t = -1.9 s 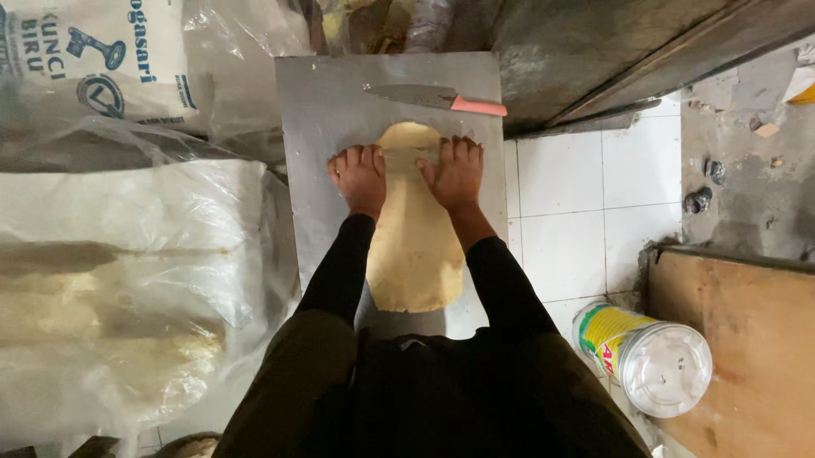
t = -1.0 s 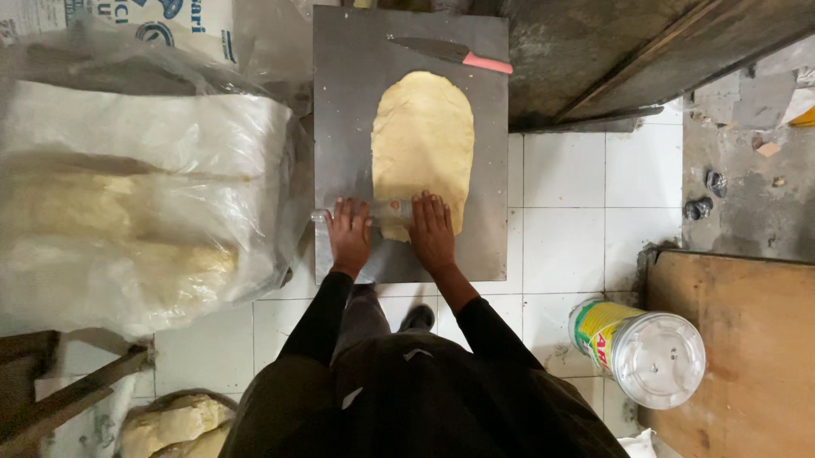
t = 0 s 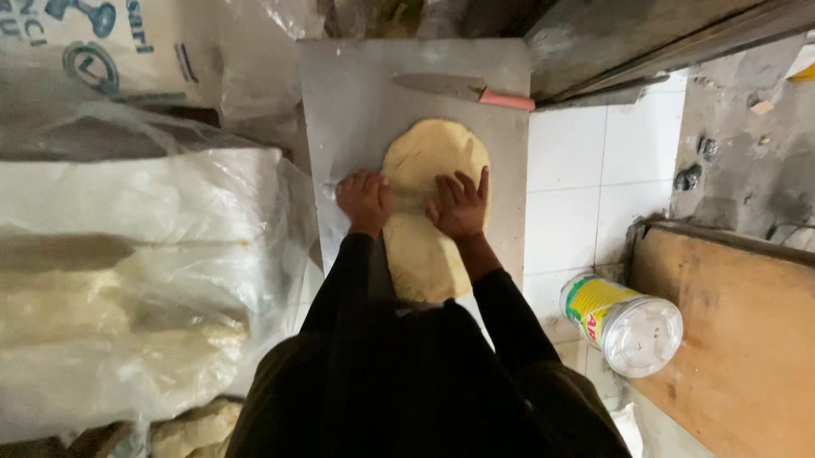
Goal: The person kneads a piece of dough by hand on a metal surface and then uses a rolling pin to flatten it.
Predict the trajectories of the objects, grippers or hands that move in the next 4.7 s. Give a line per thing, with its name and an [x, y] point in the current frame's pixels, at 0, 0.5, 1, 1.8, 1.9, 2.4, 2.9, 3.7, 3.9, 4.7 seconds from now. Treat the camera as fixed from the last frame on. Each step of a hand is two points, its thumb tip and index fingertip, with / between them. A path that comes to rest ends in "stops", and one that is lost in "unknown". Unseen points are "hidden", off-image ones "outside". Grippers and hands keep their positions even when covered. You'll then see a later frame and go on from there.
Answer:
clear glass bottle rolling pin: [405, 201] [399, 187] [404, 241] [395, 154] [394, 146] [400, 184] [399, 196] [396, 132] [398, 133] [411, 289]
left hand: [384, 173]/[379, 175] [367, 148]/[363, 156] [389, 245]/[380, 230] [368, 117]/[367, 135] [364, 105]/[363, 122] [380, 175]/[369, 168] [383, 191]/[372, 178] [357, 96]/[358, 109] [369, 105]/[363, 114] [398, 300]/[379, 278]
right hand: [427, 197]/[439, 177] [420, 174]/[438, 153] [420, 248]/[440, 223] [409, 143]/[426, 130] [407, 132]/[424, 119] [411, 192]/[432, 160] [417, 189]/[433, 171] [402, 93]/[423, 84] [414, 94]/[439, 80] [427, 295]/[439, 271]

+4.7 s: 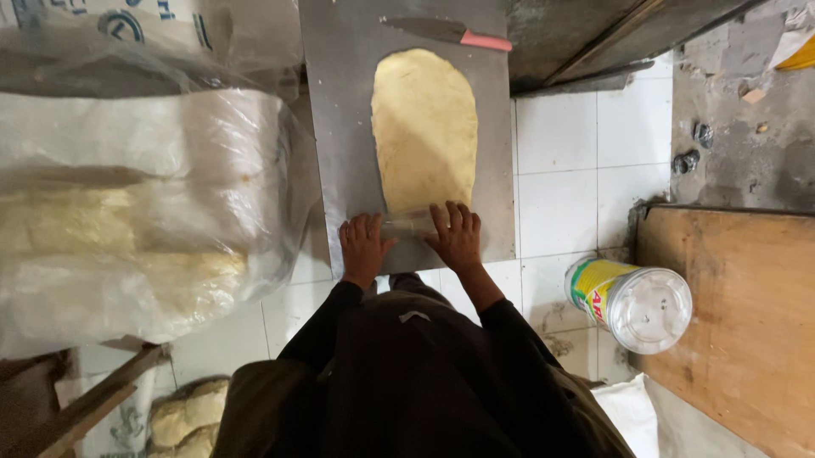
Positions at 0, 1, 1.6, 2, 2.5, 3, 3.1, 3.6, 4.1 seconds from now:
clear glass bottle rolling pin: [407, 225] [385, 178] [386, 148] [401, 188] [397, 125] [397, 78] [398, 68] [394, 85] [397, 169]
pale yellow dough sheet: [425, 137] [418, 127] [418, 134] [424, 145] [419, 146] [423, 124] [421, 129] [420, 133] [423, 160]
left hand: [395, 237]/[377, 213] [351, 161]/[351, 172] [355, 129]/[353, 136] [380, 195]/[373, 178] [373, 111]/[371, 114] [366, 49]/[364, 62] [362, 33]/[361, 50] [369, 61]/[363, 69] [384, 165]/[372, 154]
right hand: [423, 234]/[433, 204] [404, 164]/[414, 152] [408, 123]/[419, 121] [420, 187]/[438, 160] [419, 124]/[427, 110] [425, 65]/[437, 61] [424, 42]/[438, 45] [405, 83]/[430, 54] [400, 186]/[426, 154]

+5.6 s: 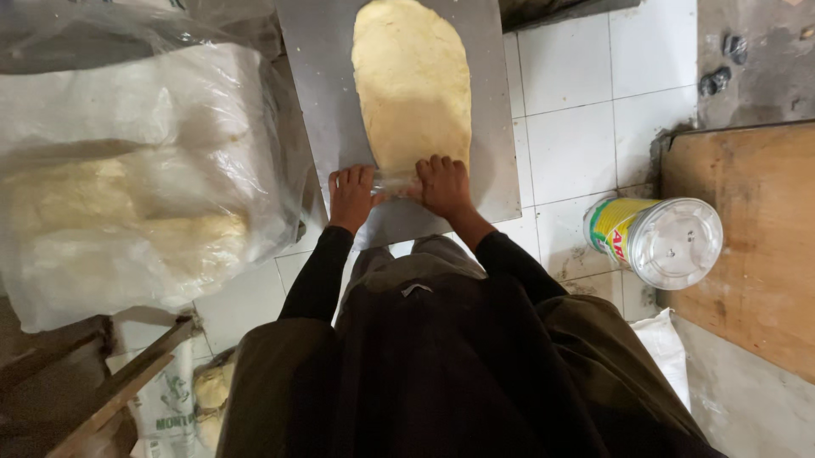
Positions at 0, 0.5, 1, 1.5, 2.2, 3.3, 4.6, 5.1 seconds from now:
clear glass bottle rolling pin: [396, 184] [424, 166] [428, 142] [430, 97] [426, 74] [425, 77] [430, 94] [425, 47]
pale yellow dough sheet: [414, 97] [404, 93] [402, 93] [407, 71] [414, 94] [414, 90] [418, 106] [421, 92]
left hand: [386, 198]/[370, 170] [405, 180]/[397, 153] [404, 143]/[400, 138] [396, 90]/[394, 96] [393, 37]/[388, 57] [406, 71]/[404, 69] [414, 107]/[404, 87] [401, 31]/[396, 35]
right hand: [406, 192]/[422, 169] [442, 182]/[449, 146] [452, 144]/[458, 127] [457, 82]/[460, 77] [451, 38]/[463, 39] [442, 74]/[452, 61] [450, 99]/[465, 71] [453, 24]/[461, 26]

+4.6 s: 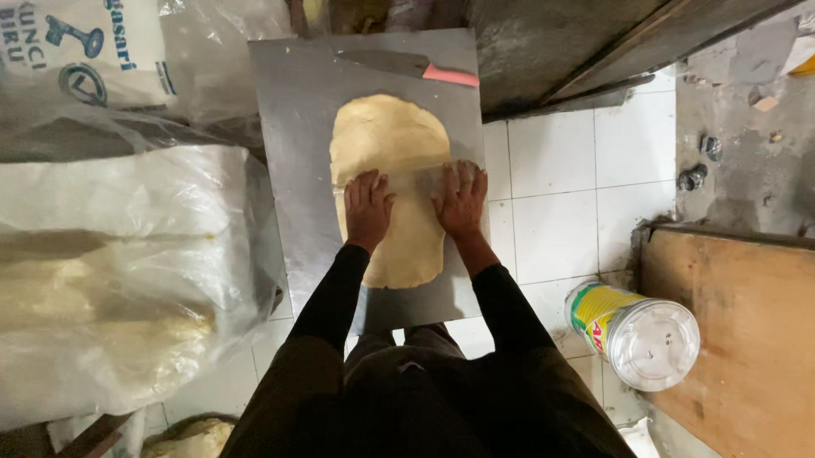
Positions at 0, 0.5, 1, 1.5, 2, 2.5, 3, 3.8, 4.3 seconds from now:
clear glass bottle rolling pin: [411, 182] [409, 136] [411, 98] [410, 140] [386, 224] [385, 171] [384, 117] [381, 81] [378, 181]
pale yellow dough sheet: [399, 192] [401, 181] [404, 174] [399, 182] [400, 176] [393, 184] [394, 151] [400, 167] [400, 183]
left hand: [394, 193]/[385, 174] [385, 118]/[380, 121] [378, 62]/[374, 76] [401, 154]/[382, 125] [374, 239]/[365, 215] [364, 154]/[362, 155] [354, 98]/[351, 101] [346, 46]/[343, 61] [356, 183]/[339, 174]
right hand: [432, 188]/[449, 162] [438, 117]/[446, 119] [442, 57]/[449, 64] [425, 151]/[441, 113] [405, 240]/[414, 213] [401, 175]/[415, 153] [418, 100]/[424, 98] [399, 56]/[417, 45] [399, 202]/[405, 163]

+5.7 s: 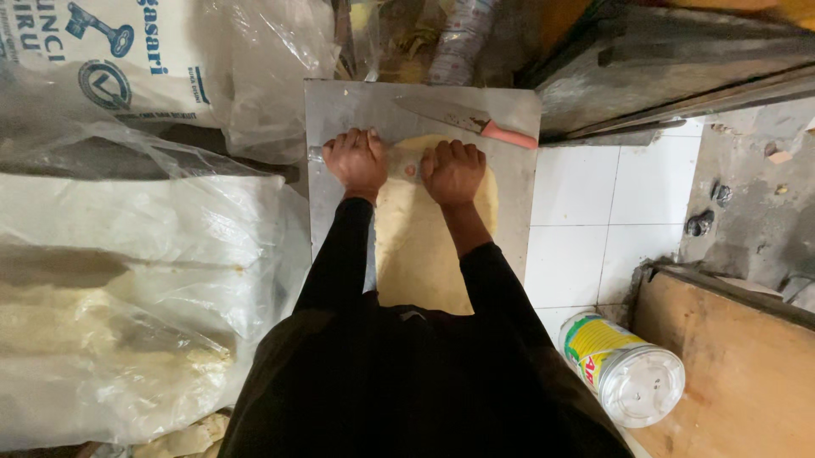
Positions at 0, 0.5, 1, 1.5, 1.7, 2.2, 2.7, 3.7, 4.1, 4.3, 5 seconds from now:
clear glass bottle rolling pin: [401, 163] [399, 131] [401, 212] [438, 285] [443, 269] [456, 226] [460, 197] [457, 146] [449, 176] [443, 201] [426, 315]
pale yellow dough sheet: [427, 233] [420, 229] [430, 249] [429, 235] [429, 236] [442, 232] [443, 228] [440, 226] [433, 225] [427, 233] [420, 238]
left hand: [372, 131]/[370, 134] [363, 78]/[360, 94] [389, 207]/[367, 191] [423, 288]/[414, 268] [424, 259]/[420, 248] [432, 212]/[428, 213] [438, 175]/[432, 177] [439, 94]/[428, 107] [432, 157]/[425, 154] [422, 192]/[416, 186] [405, 324]/[394, 305]
right hand: [429, 150]/[440, 156] [426, 92]/[440, 90] [415, 231]/[434, 192] [448, 295]/[473, 277] [469, 263]/[478, 252] [492, 222]/[494, 215] [499, 184]/[502, 186] [502, 117]/[510, 113] [468, 173]/[500, 146] [450, 215]/[481, 192] [445, 326]/[452, 301]

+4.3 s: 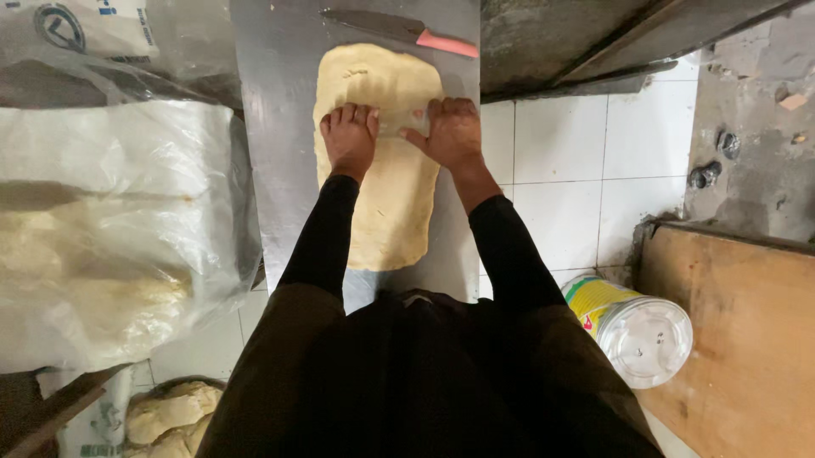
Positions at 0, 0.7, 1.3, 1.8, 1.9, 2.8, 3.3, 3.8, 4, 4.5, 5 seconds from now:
clear glass bottle rolling pin: [396, 122] [387, 246] [371, 221] [371, 177] [374, 154] [387, 79] [375, 113] [371, 218] [359, 258] [351, 225] [345, 142]
pale yellow dough sheet: [383, 158] [372, 158] [370, 154] [374, 153] [376, 152] [388, 151] [382, 156] [382, 161] [381, 167] [384, 175] [372, 162]
left hand: [375, 114]/[370, 109] [368, 258]/[355, 237] [354, 237]/[345, 216] [339, 163]/[336, 160] [337, 137]/[335, 137] [339, 20]/[334, 36] [344, 96]/[339, 95] [347, 205]/[343, 197] [347, 261]/[335, 242] [333, 228]/[328, 210] [308, 124]/[312, 127]
right hand: [403, 134]/[435, 109] [408, 258]/[410, 225] [392, 235]/[391, 211] [398, 172]/[406, 156] [402, 154]/[411, 139] [430, 30]/[438, 36] [389, 120]/[421, 98] [382, 243]/[401, 207] [383, 271]/[381, 239] [374, 232]/[380, 211] [372, 137]/[382, 123]

